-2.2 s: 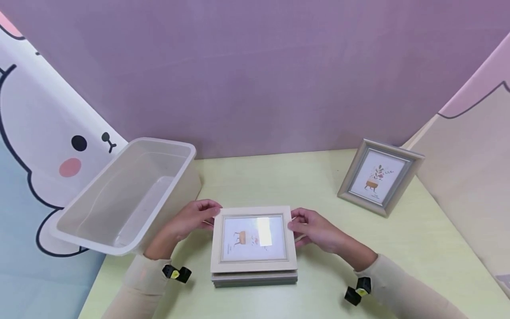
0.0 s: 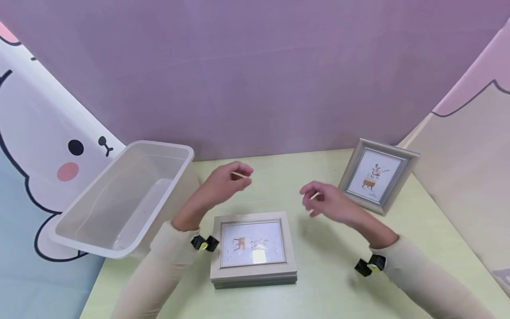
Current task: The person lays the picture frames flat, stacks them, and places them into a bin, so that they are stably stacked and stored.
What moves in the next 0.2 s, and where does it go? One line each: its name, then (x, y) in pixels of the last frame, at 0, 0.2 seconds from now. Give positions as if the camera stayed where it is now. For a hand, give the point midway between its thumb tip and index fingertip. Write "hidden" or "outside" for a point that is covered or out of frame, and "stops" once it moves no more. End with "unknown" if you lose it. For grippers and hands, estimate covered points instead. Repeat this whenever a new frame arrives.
left hand: (251, 177) (274, 166)
right hand: (302, 198) (317, 174)

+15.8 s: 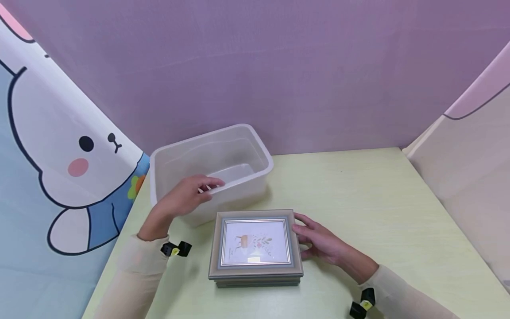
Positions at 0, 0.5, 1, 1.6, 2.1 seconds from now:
translucent white plastic bin: (211, 174) (232, 169) (253, 164) (270, 165) (271, 165)
left hand: (216, 190) (230, 186) (249, 184) (266, 183) (260, 175)

